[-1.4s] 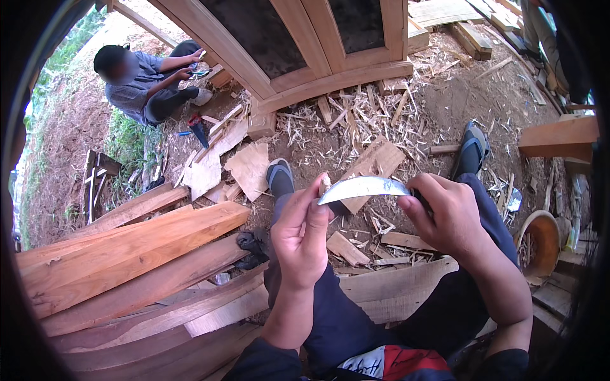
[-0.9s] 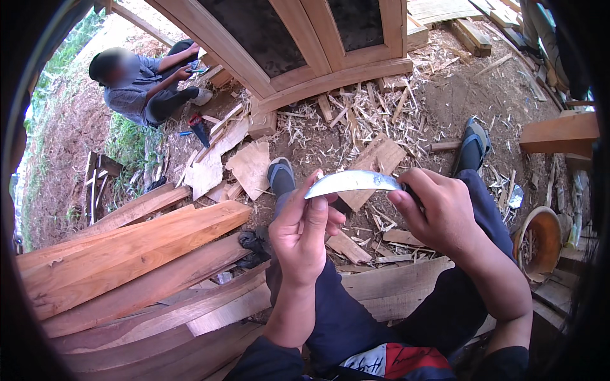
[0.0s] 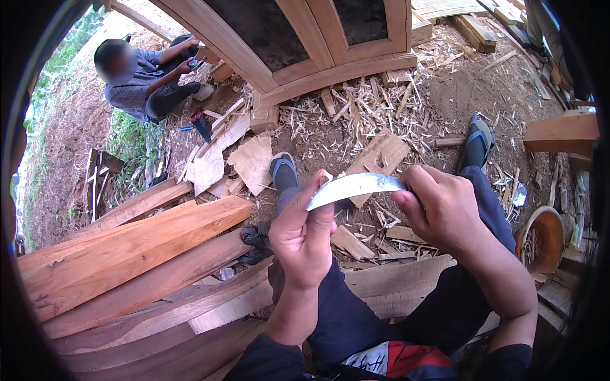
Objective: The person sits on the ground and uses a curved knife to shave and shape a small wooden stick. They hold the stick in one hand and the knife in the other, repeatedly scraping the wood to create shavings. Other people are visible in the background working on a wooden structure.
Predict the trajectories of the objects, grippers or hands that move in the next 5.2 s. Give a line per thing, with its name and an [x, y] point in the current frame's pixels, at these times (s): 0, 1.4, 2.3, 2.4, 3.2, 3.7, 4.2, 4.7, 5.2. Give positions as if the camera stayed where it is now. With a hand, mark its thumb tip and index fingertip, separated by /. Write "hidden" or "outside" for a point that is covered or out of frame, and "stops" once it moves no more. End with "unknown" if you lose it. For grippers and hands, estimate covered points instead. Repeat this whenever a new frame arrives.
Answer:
curved steel knife: [371, 183] [386, 185] [413, 142] [397, 166] [369, 195] [370, 191] [370, 189] [373, 176] [405, 156]
small wooden stick: [321, 193] [326, 202] [330, 207] [326, 205] [326, 205] [328, 202] [328, 202] [334, 198] [323, 196]
left hand: [328, 204]/[318, 176] [329, 205]/[333, 184] [325, 204]/[348, 197] [317, 203]/[339, 194] [324, 205]/[333, 188] [335, 213]/[333, 179] [335, 210]/[332, 177] [347, 198]/[343, 177] [321, 205]/[324, 183]
right hand: [392, 195]/[416, 192] [404, 200]/[417, 190] [433, 156]/[447, 162] [418, 176]/[437, 176] [389, 209]/[417, 203] [392, 202]/[404, 187] [393, 214]/[363, 190] [407, 190]/[368, 171] [443, 186]/[423, 154]

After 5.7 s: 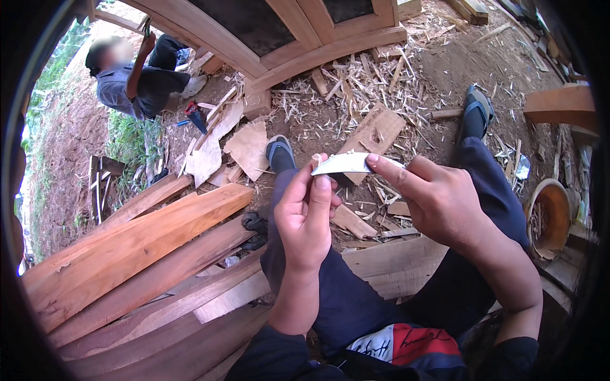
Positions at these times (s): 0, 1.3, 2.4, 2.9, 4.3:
curved steel knife: [366, 163] [357, 159] [401, 117] [372, 162] [362, 162]
small wooden stick: [315, 174] [313, 171] [342, 169] [316, 174] [336, 166]
left hand: [322, 177]/[317, 154] [315, 175]/[321, 157] [336, 172]/[353, 162] [304, 174]/[324, 159] [330, 169]/[353, 166]
right hand: [411, 187]/[375, 157] [399, 188]/[366, 156] [427, 148]/[413, 111] [406, 180]/[385, 148] [393, 184]/[371, 156]

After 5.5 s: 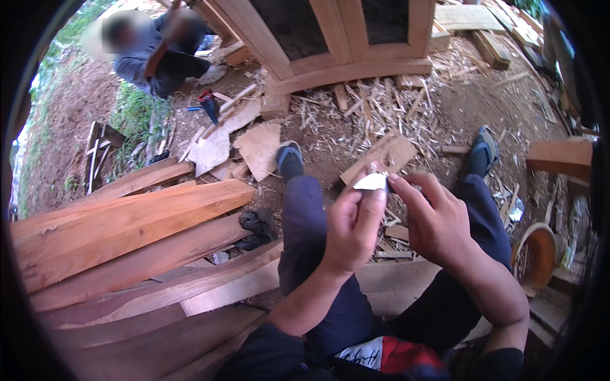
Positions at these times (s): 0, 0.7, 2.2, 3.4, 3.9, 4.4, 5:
curved steel knife: [386, 182] [387, 182] [398, 167] [384, 178] [393, 145] [354, 188] [356, 186]
small wooden stick: [368, 187] [366, 192] [371, 193] [367, 168] [341, 178] [342, 169] [345, 167]
left hand: [380, 191]/[383, 170] [379, 191]/[377, 169] [364, 183]/[370, 155] [363, 188]/[367, 156] [336, 197]/[341, 177] [339, 188]/[341, 162] [342, 186]/[346, 163]
right hand: [413, 209]/[392, 178] [410, 209]/[391, 180] [424, 196]/[408, 163] [412, 201]/[392, 170] [426, 180]/[408, 144] [384, 212]/[363, 174] [384, 206]/[364, 169]

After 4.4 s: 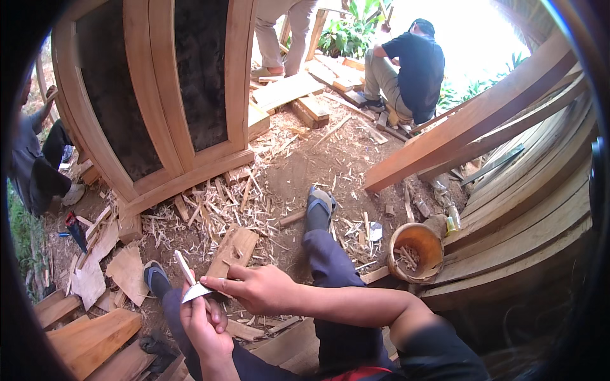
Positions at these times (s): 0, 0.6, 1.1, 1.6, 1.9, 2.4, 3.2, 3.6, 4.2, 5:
curved steel knife: [204, 290] [205, 288] [209, 286] [215, 267] [206, 277] [214, 285] [221, 246] [220, 246] [234, 238] [220, 265]
small wooden stick: [191, 278] [192, 275] [199, 275] [210, 280] [207, 279] [207, 277] [228, 278] [226, 279] [203, 276] [215, 274]
left hand: [194, 293]/[189, 273] [195, 291]/[192, 272] [212, 291]/[205, 276] [223, 290]/[214, 273] [223, 291]/[215, 277] [224, 291]/[218, 273] [238, 297]/[235, 279] [237, 295]/[234, 279] [208, 290]/[205, 274] [221, 291]/[216, 269]
right hand: [236, 298]/[204, 277] [234, 294]/[204, 273] [232, 295]/[208, 273] [231, 278]/[218, 248] [231, 290]/[212, 265] [238, 292]/[214, 271] [233, 265]/[226, 240] [231, 265]/[225, 241] [240, 253]/[241, 222] [235, 282]/[219, 244]

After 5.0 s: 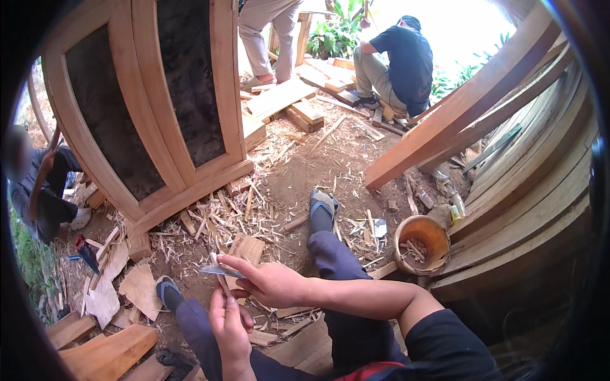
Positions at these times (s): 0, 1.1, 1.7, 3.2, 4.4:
curved steel knife: [227, 271] [227, 211] [188, 244] [199, 244] [237, 211]
small wooden stick: [223, 281] [223, 230] [182, 229] [187, 233] [216, 230]
left hand: [229, 296]/[223, 276] [225, 240]/[233, 229] [186, 247]/[194, 239] [189, 251]/[200, 247] [212, 249]/[223, 248]
right hand: [242, 287]/[224, 252] [244, 225]/[225, 204] [220, 251]/[191, 237] [226, 245]/[200, 236] [248, 218]/[241, 210]

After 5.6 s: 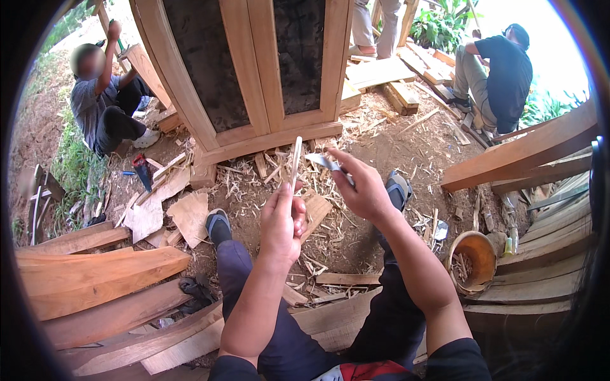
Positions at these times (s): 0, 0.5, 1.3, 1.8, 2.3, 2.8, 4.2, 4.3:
curved steel knife: [332, 164] [311, 164] [301, 195] [294, 190] [297, 182] [359, 133] [295, 204] [299, 204]
small wooden stick: [295, 170] [304, 178] [281, 179] [284, 177] [289, 173] [308, 195] [293, 185] [297, 184]
left hand: [285, 185]/[300, 185] [299, 188]/[314, 199] [279, 195]/[291, 196] [278, 192]/[289, 201] [286, 193]/[298, 197] [303, 220]/[313, 219] [289, 204]/[293, 210] [293, 204]/[298, 207]
right hand: [336, 173]/[331, 154] [329, 173]/[320, 154] [310, 204]/[303, 186] [312, 203]/[301, 184] [313, 197]/[306, 183] [361, 148]/[359, 138] [310, 214]/[299, 199] [315, 213]/[304, 198]

